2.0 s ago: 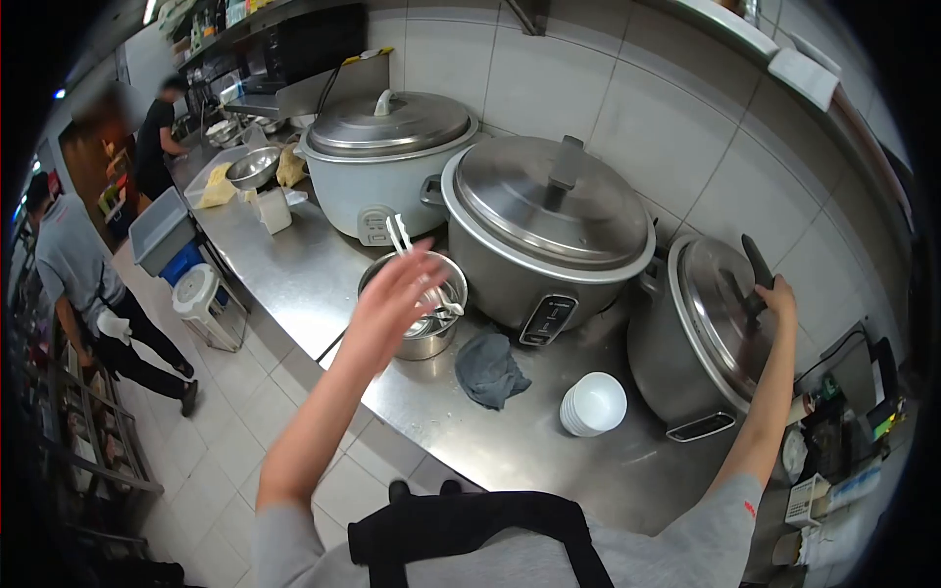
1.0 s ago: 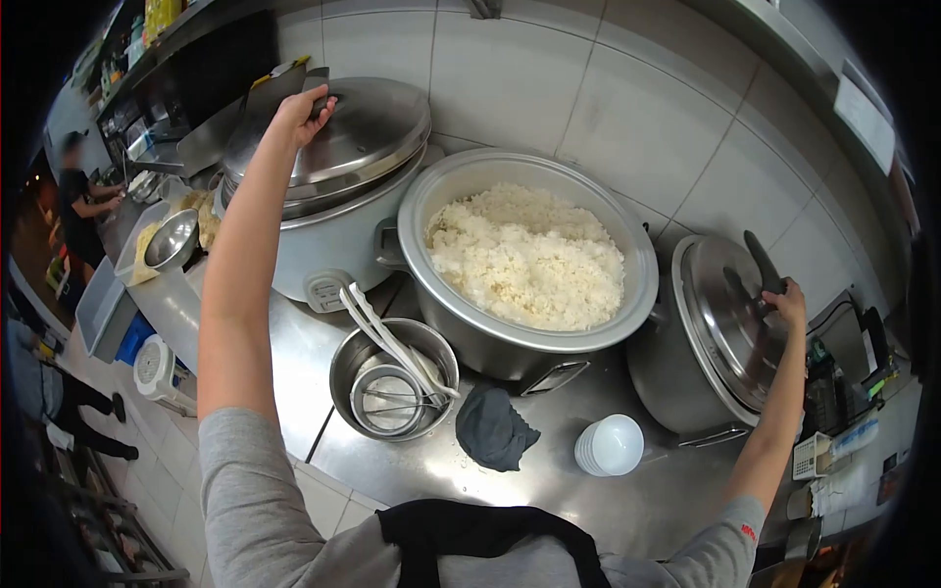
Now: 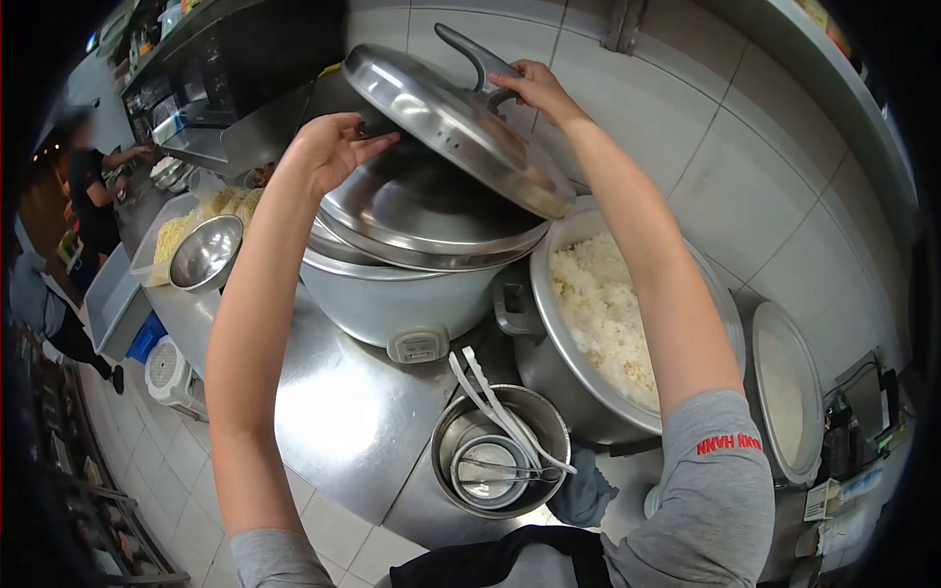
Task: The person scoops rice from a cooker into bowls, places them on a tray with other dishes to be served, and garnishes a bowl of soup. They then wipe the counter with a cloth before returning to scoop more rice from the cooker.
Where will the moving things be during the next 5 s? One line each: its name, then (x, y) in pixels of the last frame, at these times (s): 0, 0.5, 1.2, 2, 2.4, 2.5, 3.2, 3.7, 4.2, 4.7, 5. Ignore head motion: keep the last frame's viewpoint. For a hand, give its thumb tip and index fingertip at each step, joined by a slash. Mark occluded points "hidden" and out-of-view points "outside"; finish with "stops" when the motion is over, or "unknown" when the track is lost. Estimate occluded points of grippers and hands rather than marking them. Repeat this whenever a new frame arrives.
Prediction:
large domed steel cooker lid: (423, 203) (422, 233) (444, 226) stops
steel cooker lid with vent holes and dark handle: (462, 126) (478, 152) (465, 186) (459, 145) (482, 152) stops
white plastic rice paddle: (491, 412) (491, 412) (491, 412) (491, 412) (491, 412) (491, 412) (430, 421) (531, 441) (628, 475) (610, 390) (673, 286)
white slotted spatula: hidden hidden hidden hidden hidden hidden (548, 414) (528, 432) stops
left hand: (358, 107)/(374, 112) (327, 115)/(324, 110) (339, 178)/(300, 133) (303, 104)/(298, 89) (315, 371)/(294, 333) (343, 400)/(327, 365) (446, 434)/(426, 399) (543, 414)/(542, 377) (686, 566)/(719, 545) (490, 551)/(492, 528) (456, 518)/(453, 491)
right hand: (488, 70)/(504, 70) (491, 101)/(524, 85) (521, 171)/(539, 83) (545, 229)/(562, 173) (535, 347)/(551, 299) (512, 421)/(523, 399) (585, 448)/(587, 408) (673, 544)/(668, 511) (671, 527)/(644, 526) (700, 466)/(693, 440) (712, 312)/(703, 292)

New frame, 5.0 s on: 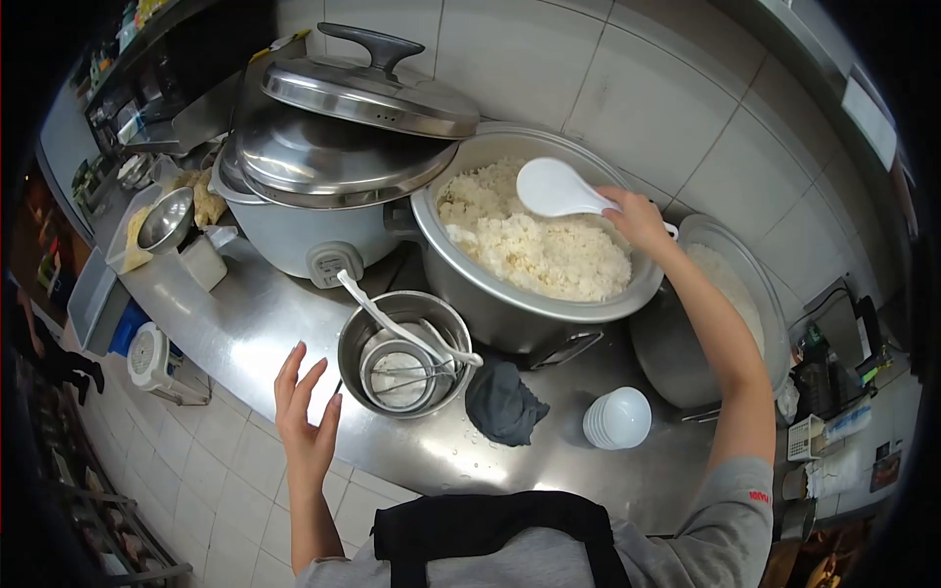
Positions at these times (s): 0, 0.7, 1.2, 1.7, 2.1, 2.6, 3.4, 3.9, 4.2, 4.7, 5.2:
white plastic rice paddle: (579, 196) (541, 217) (562, 235) (573, 260) (599, 222) (746, 268) (737, 232) (589, 190) (585, 197) (562, 184) (592, 181)
left hand: (337, 394)/(325, 360) (376, 370)/(371, 339) (400, 359)/(399, 326) (445, 315)/(448, 278) (508, 247)/(488, 201) (720, 227)/(714, 235) (462, 239)/(456, 180) (331, 337)/(332, 303) (361, 311)/(366, 282) (350, 319)/(352, 289) (390, 318)/(391, 283)
right hand: (609, 206)/(598, 189) (572, 218)/(568, 210) (587, 234)/(580, 227) (575, 252)/(568, 253) (615, 218)/(608, 222) (766, 280)/(757, 278) (766, 246)/(765, 241) (606, 186)/(613, 184) (601, 188)/(611, 186) (575, 178)/(584, 176) (604, 176)/(614, 177)

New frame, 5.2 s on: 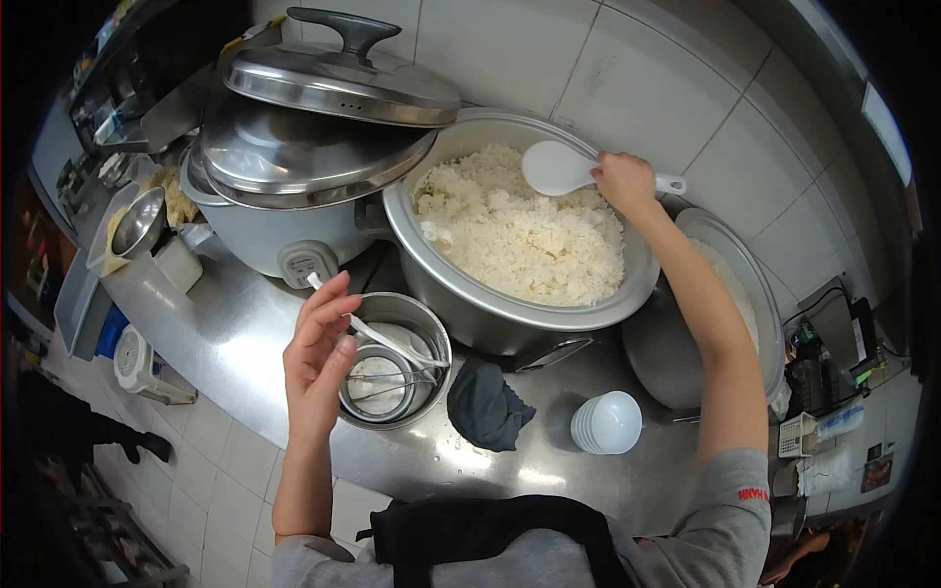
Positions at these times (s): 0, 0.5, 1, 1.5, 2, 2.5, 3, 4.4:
white plastic rice paddle: (582, 172) (545, 182) (561, 167) (556, 199) (593, 194) (545, 238) (579, 229) (752, 298)
left hand: (353, 338)/(354, 297) (340, 350)/(341, 310) (371, 331)/(374, 290) (339, 347)/(337, 307) (399, 298)/(401, 262) (472, 269)/(463, 263) (487, 193)/(481, 181) (770, 242)/(760, 241)
right hand: (596, 167)/(608, 168) (563, 175)/(571, 171) (573, 162)/(585, 160) (566, 198)/(575, 194) (614, 194)/(613, 189) (574, 242)/(572, 238) (589, 231)/(580, 238) (766, 308)/(769, 303)

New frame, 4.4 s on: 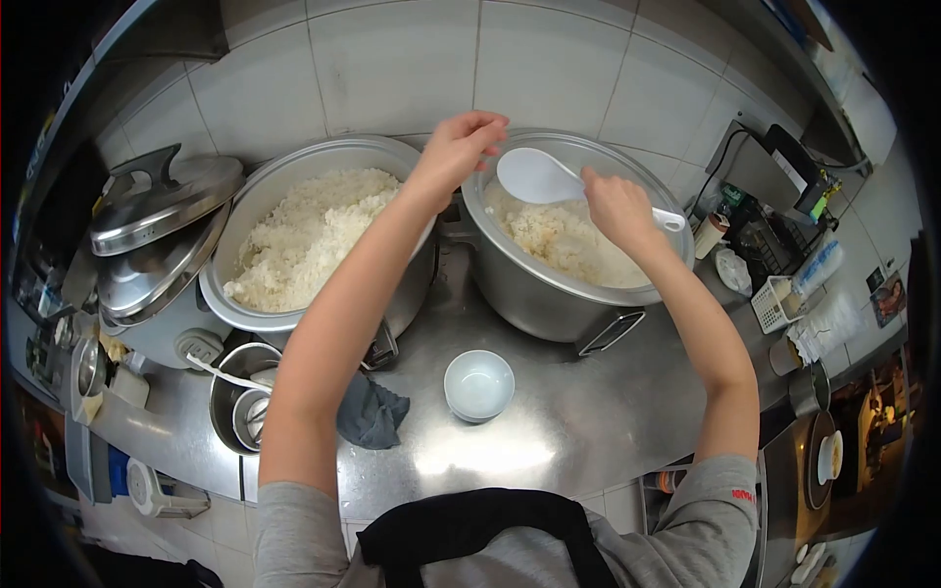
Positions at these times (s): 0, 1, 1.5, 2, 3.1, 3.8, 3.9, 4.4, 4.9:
white plastic rice paddle: (568, 185) (584, 212) (580, 222) (566, 235) (386, 175) (404, 161) (404, 167) (395, 161) (389, 176)
left hand: (498, 115)/(507, 122) (500, 192)/(505, 184) (494, 207)/(498, 200) (502, 222)/(500, 218) (193, 272)/(194, 257) (260, 263)/(262, 250) (257, 266)/(259, 254) (261, 265)/(262, 250) (289, 253)/(290, 238)
right hand: (595, 186)/(597, 179) (598, 208)/(595, 208) (599, 216)/(593, 213) (588, 230)/(586, 234) (405, 160)/(403, 156) (416, 147)/(417, 142) (417, 151)/(419, 145) (408, 151)/(407, 150) (414, 162)/(407, 159)

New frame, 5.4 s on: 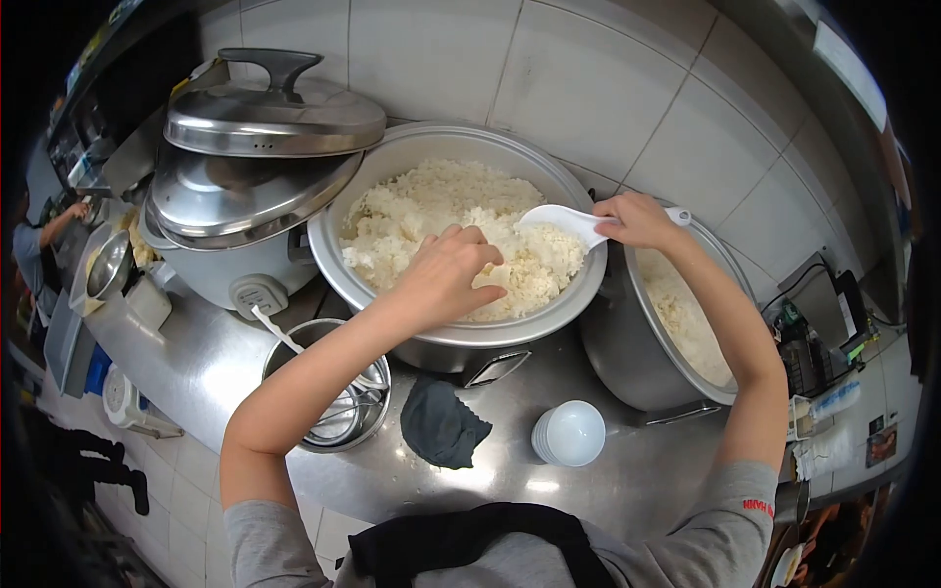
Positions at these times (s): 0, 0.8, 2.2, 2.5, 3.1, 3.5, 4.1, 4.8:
white plastic rice paddle: (585, 226) (562, 220) (751, 308) (747, 322) (760, 294) (604, 182) (571, 184) (543, 175)
left hand: (495, 282)/(493, 256) (463, 183)/(450, 160) (579, 361)/(581, 352) (551, 371)/(558, 365) (712, 342)/(720, 326) (452, 286)/(457, 254) (379, 216)/(384, 194) (368, 216)/(369, 195)
right hand: (601, 225)/(602, 219) (559, 211)/(571, 217) (765, 326)/(770, 317) (763, 340)/(765, 329) (766, 318)/(769, 308) (631, 186)/(627, 176) (583, 186)/(588, 181) (556, 167)/(561, 163)

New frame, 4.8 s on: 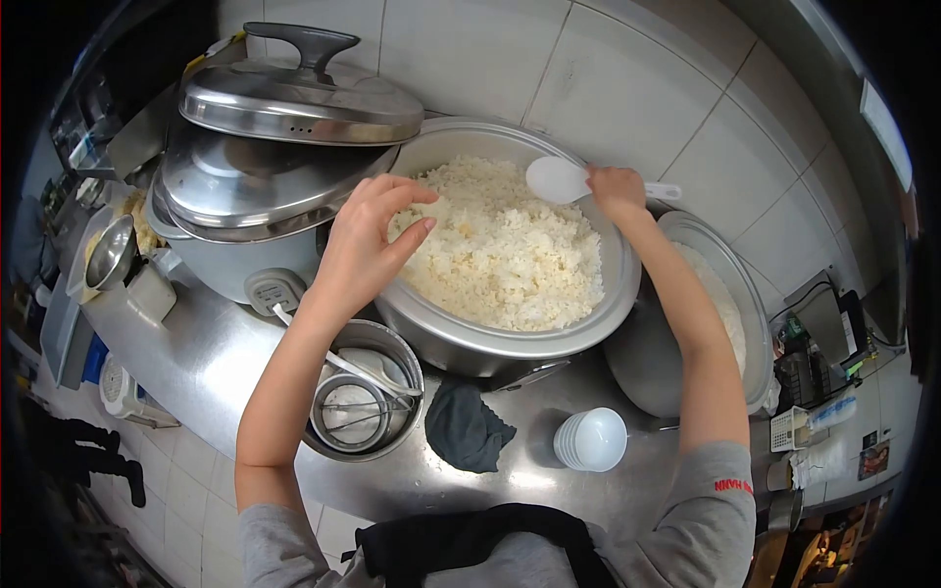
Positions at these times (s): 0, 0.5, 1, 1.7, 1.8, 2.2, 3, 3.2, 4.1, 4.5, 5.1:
white plastic rice paddle: (581, 182) (582, 153) (576, 192) (597, 227) (594, 228) (584, 217) (555, 196) (567, 228) (576, 210) (616, 206) (768, 304)
left hand: (426, 218)/(428, 195) (404, 223)/(406, 200) (396, 232)/(398, 208) (452, 226)/(455, 205) (465, 230)/(468, 207) (481, 193)/(468, 167) (427, 137)/(469, 151) (425, 139)/(444, 150) (415, 180)/(419, 171) (497, 180)/(518, 182) (726, 254)/(711, 265)
right hand: (594, 175)/(599, 171) (591, 150)/(592, 146) (590, 189)/(594, 185) (601, 230)/(604, 223) (601, 235)/(601, 228) (592, 230)/(586, 229) (564, 209)/(559, 207) (573, 233)/(566, 236) (578, 214)/(570, 215) (618, 201)/(612, 202) (777, 308)/(780, 306)

